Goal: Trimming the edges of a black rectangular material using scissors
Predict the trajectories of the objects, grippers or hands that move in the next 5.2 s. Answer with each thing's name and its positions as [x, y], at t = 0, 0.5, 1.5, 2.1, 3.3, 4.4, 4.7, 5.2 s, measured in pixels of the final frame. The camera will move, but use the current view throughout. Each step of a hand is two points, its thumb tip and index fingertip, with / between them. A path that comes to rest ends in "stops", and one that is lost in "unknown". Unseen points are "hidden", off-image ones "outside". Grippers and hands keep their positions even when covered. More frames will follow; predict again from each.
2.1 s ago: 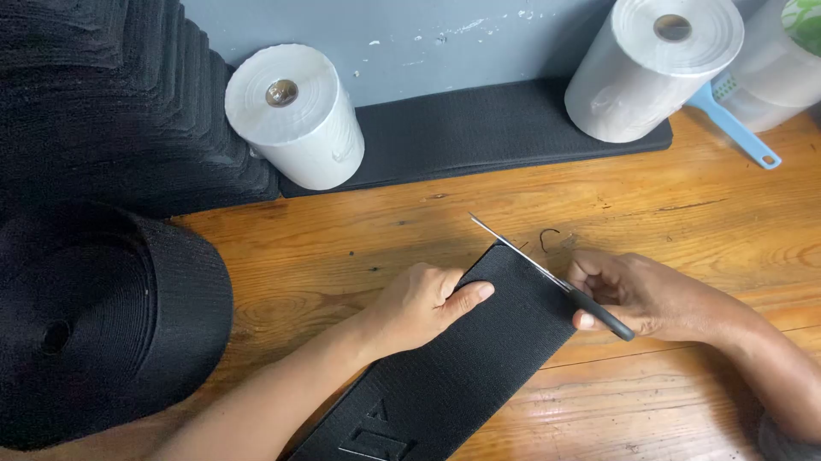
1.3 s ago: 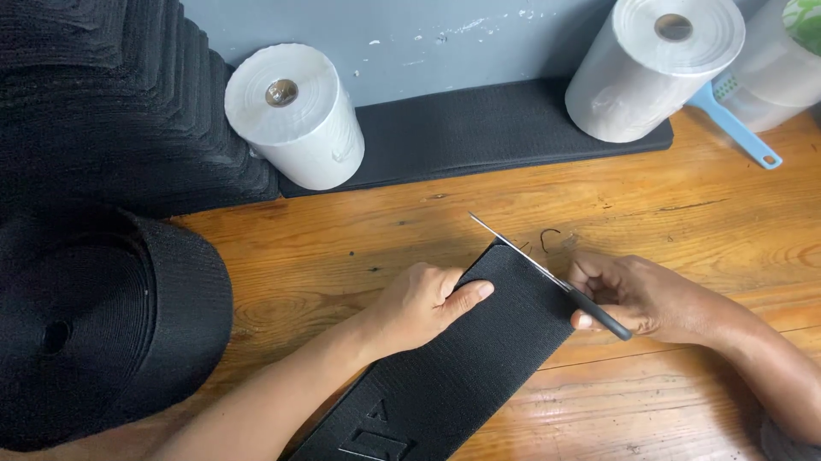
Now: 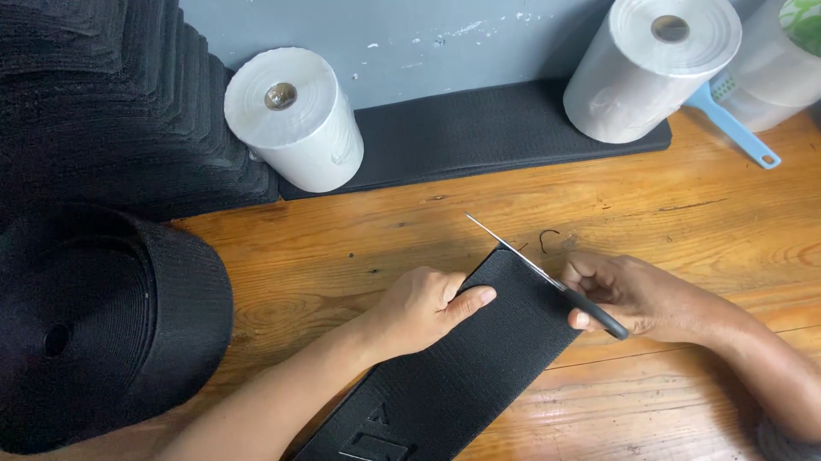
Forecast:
black rectangular strip with logo: [450, 361] [452, 361] [454, 364] [449, 361] [447, 355] [428, 353] stops
black-handled scissors: [557, 284] [558, 283] [554, 283] [575, 239] [576, 238] [573, 241] [562, 241] [590, 224]
left hand: [488, 294]/[440, 307] [489, 293]/[441, 306] [492, 298]/[448, 310] [486, 293]/[435, 305] [474, 285]/[437, 300] [473, 267]/[439, 296] [477, 272]/[440, 296] [475, 277]/[437, 289]
right hand: [568, 320]/[587, 306] [569, 320]/[586, 306] [560, 318]/[585, 306] [580, 273]/[584, 272] [583, 280]/[569, 248] [553, 282]/[554, 248] [556, 285]/[558, 245] [591, 257]/[591, 233]

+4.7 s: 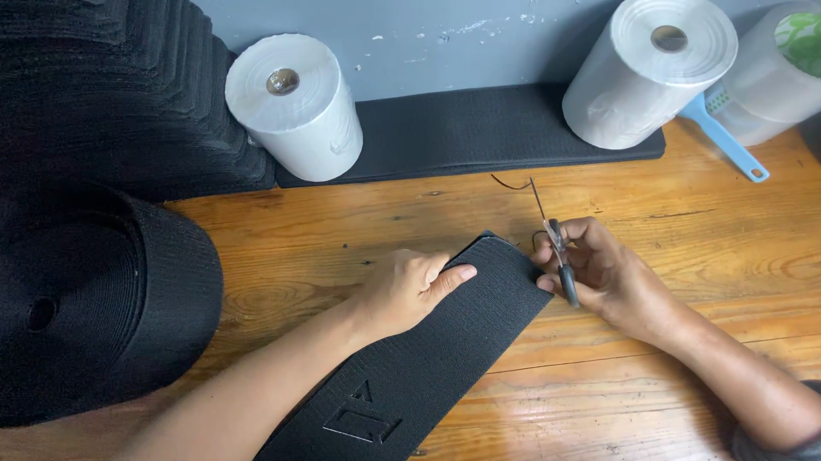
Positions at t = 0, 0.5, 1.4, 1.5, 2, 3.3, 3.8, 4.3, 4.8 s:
black rectangular strip with logo: [413, 348] [412, 349] [409, 359] [409, 359] [414, 351] [417, 346] [411, 341] [391, 317] [389, 321]
black-handled scissors: [554, 242] [582, 227] [577, 225] [579, 222] [577, 231] [596, 253] [587, 243] [557, 239] [542, 258]
left hand: [469, 268]/[431, 290] [467, 273]/[428, 284] [466, 275]/[429, 285] [467, 274]/[424, 287] [467, 277]/[422, 288] [461, 273]/[418, 286] [458, 261]/[433, 271] [424, 225]/[398, 245] [423, 230]/[410, 237]
right hand: [546, 285]/[549, 246] [581, 259]/[583, 236] [577, 250]/[577, 236] [581, 247]/[581, 234] [579, 253]/[582, 241] [551, 287]/[561, 262] [544, 279]/[547, 249] [549, 281]/[549, 277] [546, 299]/[535, 295]

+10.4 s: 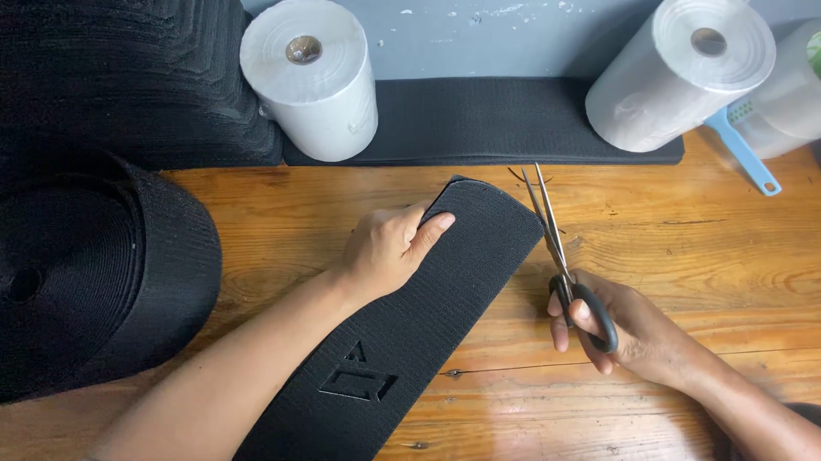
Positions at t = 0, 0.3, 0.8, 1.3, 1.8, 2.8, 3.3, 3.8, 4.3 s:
right hand: [573, 306]/[552, 318] [572, 307]/[552, 319] [570, 307]/[550, 319] [569, 303]/[553, 322] [565, 303]/[551, 322] [560, 303]/[546, 314] [552, 300]/[550, 316] stops

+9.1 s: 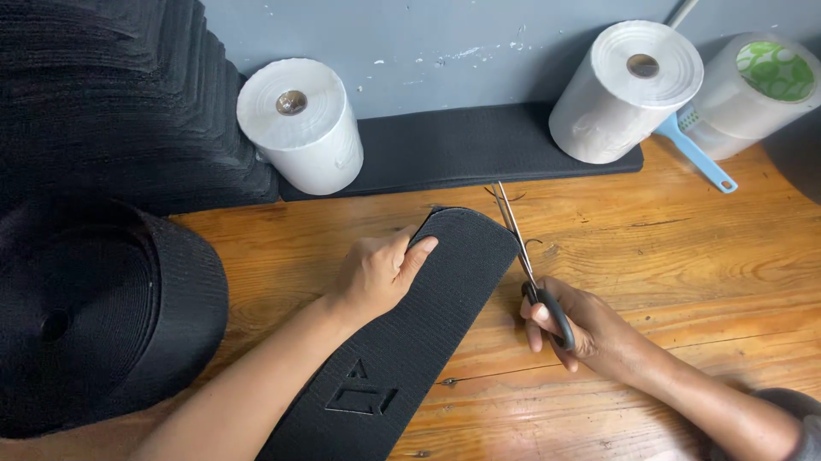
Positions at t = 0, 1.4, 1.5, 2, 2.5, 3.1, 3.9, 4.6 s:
black-handled scissors: [530, 274] [528, 283] [531, 284] [533, 289] [538, 296] [573, 270] [556, 277] [543, 299]
left hand: [429, 245]/[409, 256] [436, 242]/[412, 257] [438, 242]/[408, 261] [434, 247]/[415, 263] [433, 247]/[403, 267] [432, 247]/[409, 266] [432, 249]/[401, 272] [429, 254]/[397, 268]
right hand: [529, 306]/[528, 319] [523, 315]/[535, 326] [525, 319]/[535, 329] [525, 321]/[535, 333] [532, 332]/[544, 346] [555, 315]/[567, 305] [547, 322]/[562, 304] [550, 338]/[533, 338]

